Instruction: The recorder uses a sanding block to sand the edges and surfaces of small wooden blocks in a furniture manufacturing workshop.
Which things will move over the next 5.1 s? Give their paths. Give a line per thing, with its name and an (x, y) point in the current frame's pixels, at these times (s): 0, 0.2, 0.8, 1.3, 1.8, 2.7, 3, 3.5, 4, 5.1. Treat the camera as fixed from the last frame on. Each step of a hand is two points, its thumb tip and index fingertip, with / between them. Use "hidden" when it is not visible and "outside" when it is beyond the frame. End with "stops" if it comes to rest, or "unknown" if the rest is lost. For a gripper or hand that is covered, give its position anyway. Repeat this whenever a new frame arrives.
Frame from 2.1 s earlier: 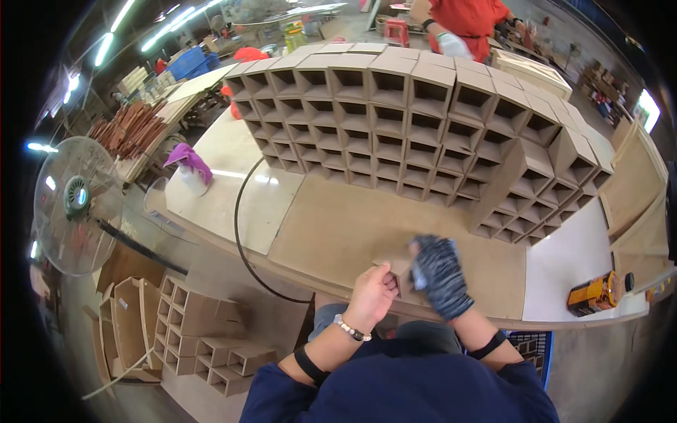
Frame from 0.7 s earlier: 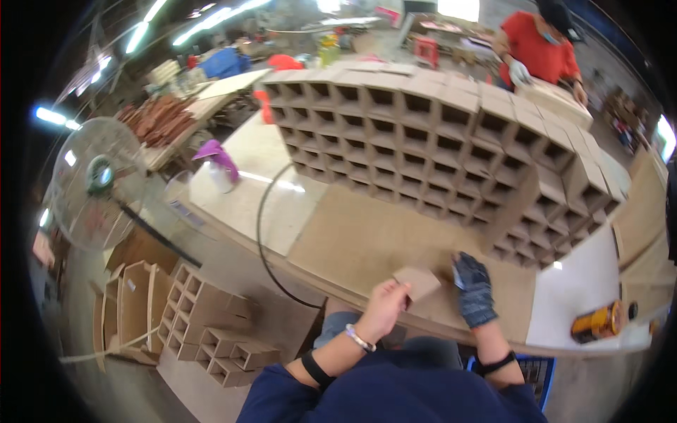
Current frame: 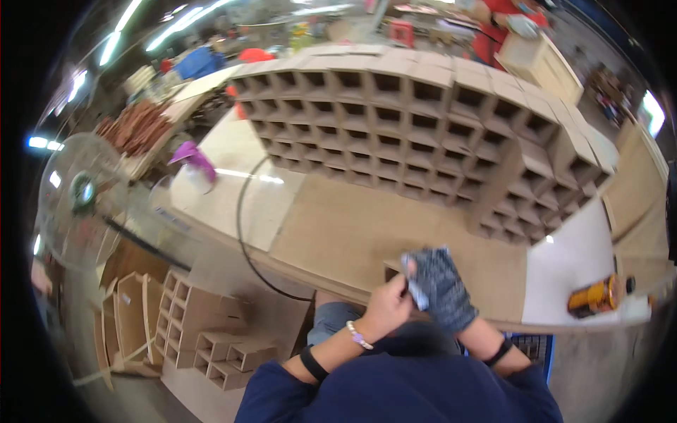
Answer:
small hollow wooden block: (396, 273) (405, 274) (405, 277) (408, 284) (388, 275) (392, 266) (398, 274) (383, 269) (408, 271) (403, 274)
sandpaper sheet: (419, 288) (441, 266) (443, 268) (441, 293) (414, 293) (416, 278) (429, 266) (397, 281) (444, 257) (453, 257)
left hand: (417, 290)/(410, 291) (415, 292)/(407, 295) (411, 300)/(404, 304) (414, 310)/(413, 304) (410, 294)/(404, 294) (404, 301)/(406, 289) (402, 297)/(404, 280) (401, 295)/(406, 280) (404, 285)/(399, 278) (405, 288)/(394, 289)
right hand: (418, 277)/(411, 261) (441, 261)/(438, 239) (441, 270)/(438, 257) (439, 298)/(429, 275) (412, 292)/(402, 274) (409, 277)/(407, 260) (425, 265)/(426, 250) (389, 278)/(386, 267) (425, 258)/(428, 244) (449, 257)/(449, 244)

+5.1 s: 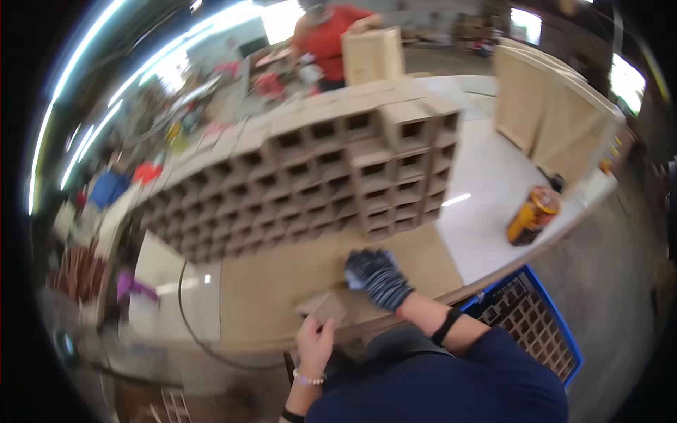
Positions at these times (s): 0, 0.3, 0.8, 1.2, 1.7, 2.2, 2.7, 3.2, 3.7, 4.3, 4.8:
small hollow wooden block: (323, 311) (318, 314) (320, 320) (305, 312) (320, 315) (324, 316) (316, 322) (316, 322) (333, 332) (315, 335) (312, 319)
sandpaper sheet: (360, 273) (342, 307) (364, 275) (329, 319) (345, 305) (348, 288) (361, 265) (333, 317) (342, 282) (330, 315) (346, 268)
left hand: (331, 321)/(325, 326) (337, 324)/(333, 330) (321, 324)/(325, 320) (332, 328)/(321, 315) (339, 329)/(331, 330) (341, 330)/(333, 331) (292, 318)/(308, 313) (296, 314)/(314, 311) (304, 316)/(320, 319) (294, 317)/(312, 318) (275, 316)/(299, 303)
right hand: (354, 275)/(350, 265) (341, 306)/(327, 292) (370, 277)/(352, 260) (328, 316)/(310, 302) (344, 304)/(330, 290) (344, 294)/(335, 280) (369, 269)/(349, 253) (341, 330)/(317, 325) (336, 292)/(319, 285) (337, 313)/(315, 307) (364, 286)/(346, 243)

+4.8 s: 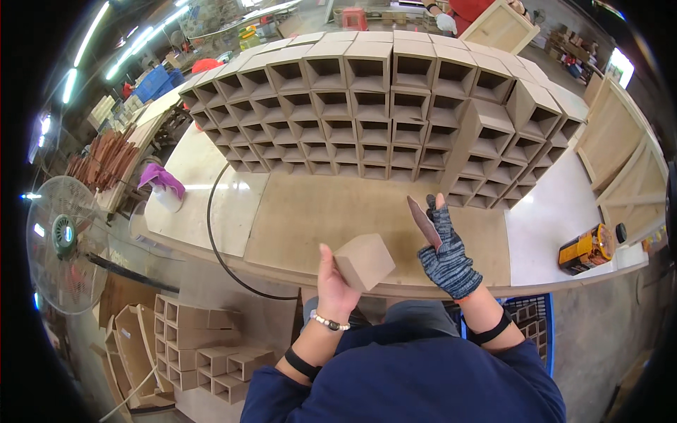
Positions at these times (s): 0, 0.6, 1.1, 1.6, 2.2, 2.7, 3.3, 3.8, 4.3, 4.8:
small hollow wooden block: (364, 262) (367, 266) (361, 256) (372, 271) (373, 263) (370, 263) (362, 244) (363, 245) (370, 252) (365, 265)
sandpaper sheet: (423, 222) (408, 240) (389, 273) (405, 245) (414, 239) (411, 241) (394, 259) (390, 253) (405, 244) (419, 235)
left hand: (324, 246)/(355, 240) (354, 255)/(363, 250) (353, 255)/(364, 249) (353, 261)/(364, 257) (356, 274)/(363, 253) (357, 275)/(361, 257) (374, 267)/(379, 249) (379, 271)/(377, 270) (374, 272)/(376, 257) (360, 266)/(363, 255)
right hand: (430, 248)/(435, 197) (403, 245)/(390, 228) (391, 277)/(372, 264) (408, 255)/(393, 236) (410, 239)/(398, 221) (410, 242)/(399, 221) (399, 252)/(383, 226) (392, 255)/(381, 235) (405, 249)/(394, 230) (425, 239)/(413, 216)

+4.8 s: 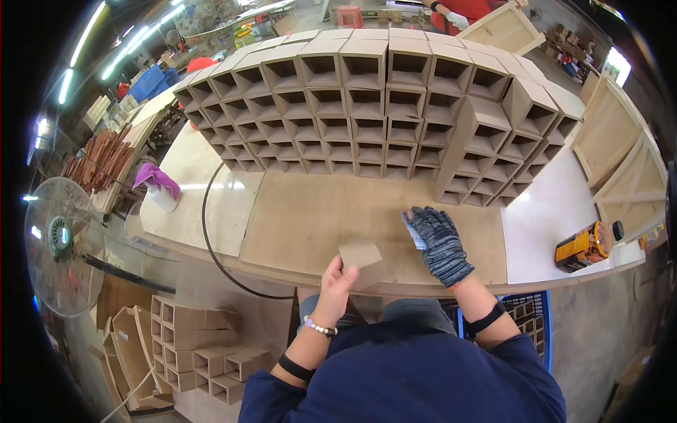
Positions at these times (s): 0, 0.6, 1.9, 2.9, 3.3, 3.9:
small hollow wooden block: (361, 262) (360, 266) (374, 266) (339, 255) (338, 259) (232, 365)
sandpaper sheet: (415, 232) (387, 264) (413, 227) (399, 232) (408, 243) (418, 226)
left hand: (356, 263)/(359, 252) (355, 274)/(360, 254) (367, 293)/(371, 285) (352, 271)/(344, 270) (355, 278)/(343, 275) (239, 372)/(235, 369)
right hand: (421, 236)/(409, 212) (389, 256)/(373, 235) (422, 230)/(406, 208) (402, 239)/(390, 211) (412, 239)/(398, 225) (437, 240)/(413, 218)

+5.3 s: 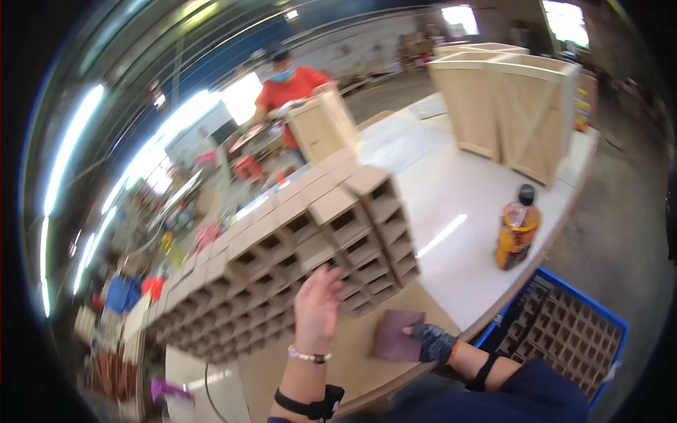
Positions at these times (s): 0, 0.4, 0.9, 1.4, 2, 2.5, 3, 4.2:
small hollow wooden block: (318, 257) (311, 263) (241, 378) (323, 388) (331, 385) (328, 386) (331, 386) (334, 381)
sandpaper sheet: (399, 335) (392, 333) (389, 340) (338, 380) (355, 362) (348, 380) (355, 369) (352, 348)
left hand: (320, 275)/(330, 269) (291, 267)/(299, 273) (252, 392)/(257, 389) (317, 390)/(322, 385) (321, 386)/(324, 391) (323, 384)/(329, 383) (325, 382)/(329, 385) (325, 382)/(331, 379)
right hand: (403, 330)/(392, 327) (396, 324)/(381, 329) (396, 328)/(381, 332) (339, 386)/(318, 376) (351, 359)/(338, 349) (341, 380)/(332, 371) (352, 364)/(337, 356) (353, 346)/(342, 334)

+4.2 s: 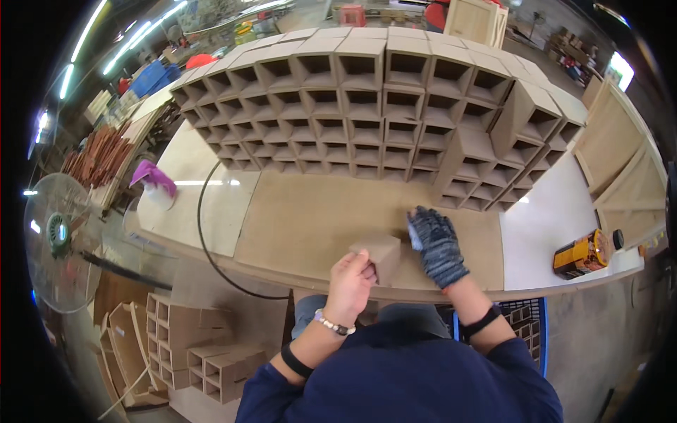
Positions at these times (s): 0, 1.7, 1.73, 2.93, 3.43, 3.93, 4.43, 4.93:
small hollow wooden block: (377, 257) (371, 260) (366, 260) (367, 258) (382, 262) (363, 259) (375, 261) (362, 257)
sandpaper sheet: (414, 234) (399, 266) (396, 270) (396, 267) (413, 250) (387, 270) (415, 241) (387, 273)
left hand: (365, 251)/(373, 252) (390, 281)/(386, 281) (390, 281)/(385, 281) (388, 283)/(385, 281) (386, 281)/(384, 264) (384, 281)/(378, 271) (382, 281)/(379, 278) (382, 283)/(377, 281)
right hand: (417, 232)/(414, 214) (402, 258)/(397, 236) (399, 260)/(394, 238) (397, 259)/(388, 235) (412, 249)/(408, 227) (385, 267)/(379, 243) (407, 247)/(404, 226) (391, 265)/(384, 242)

